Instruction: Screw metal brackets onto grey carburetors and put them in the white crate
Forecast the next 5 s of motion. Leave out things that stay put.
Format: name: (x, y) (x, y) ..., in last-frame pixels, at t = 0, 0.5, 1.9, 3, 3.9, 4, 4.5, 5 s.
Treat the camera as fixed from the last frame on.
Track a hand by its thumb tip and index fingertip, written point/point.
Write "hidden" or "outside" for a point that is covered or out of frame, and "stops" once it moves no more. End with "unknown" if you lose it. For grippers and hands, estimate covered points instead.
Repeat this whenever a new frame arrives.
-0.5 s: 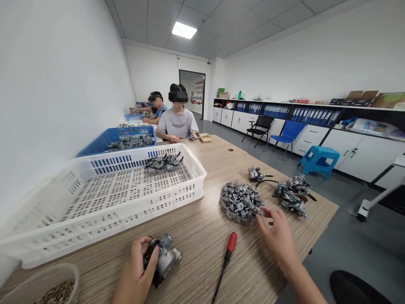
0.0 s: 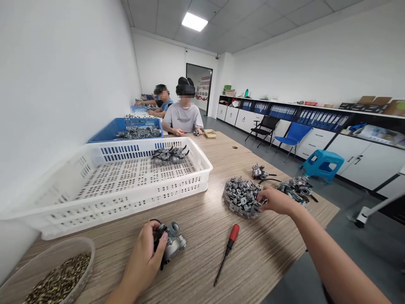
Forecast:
grey carburetor with black hoses: (170, 241) (172, 243) (174, 246) (170, 244) (179, 249) (177, 253) (174, 255) (176, 248)
small metal bracket: hidden (262, 194) (187, 237) (178, 230) (184, 222) (180, 231) (180, 225) (179, 227)
left hand: (163, 231)/(160, 227) (177, 249)/(169, 226) (175, 253)/(178, 241) (182, 248)/(169, 223) (181, 260)/(170, 235) (180, 260)/(168, 236) (187, 278)/(178, 238) (187, 266)/(179, 235)
right hand: (256, 201)/(261, 200) (260, 198)/(261, 193) (188, 242)/(185, 233) (185, 233)/(176, 224) (187, 228)/(183, 219) (184, 234)/(180, 227) (184, 229)/(180, 223) (184, 232)/(179, 226)

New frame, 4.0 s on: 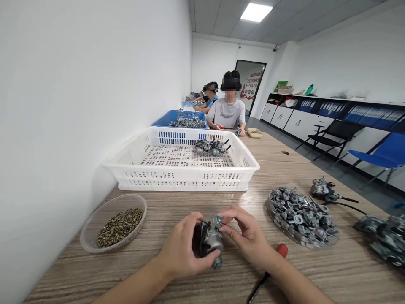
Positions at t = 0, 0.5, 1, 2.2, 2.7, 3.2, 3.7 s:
grey carburetor with black hoses: (210, 241) (206, 242) (209, 237) (212, 237) (209, 236) (212, 232) (211, 229)
small metal bracket: (218, 221) (217, 215) (216, 217) (219, 217) (216, 231) stops
left hand: (212, 250)/(204, 222) (216, 272)/(213, 228) (218, 261)/(213, 225) (211, 256)/(215, 225) (210, 251)/(215, 225) (211, 244)/(219, 223) (209, 240)/(215, 222)
right hand: (221, 226)/(218, 217) (220, 221)/(217, 213) (220, 224)/(216, 216) (221, 224)/(219, 215) (218, 238)/(217, 228) (220, 231)/(219, 232) (222, 229)/(220, 227)

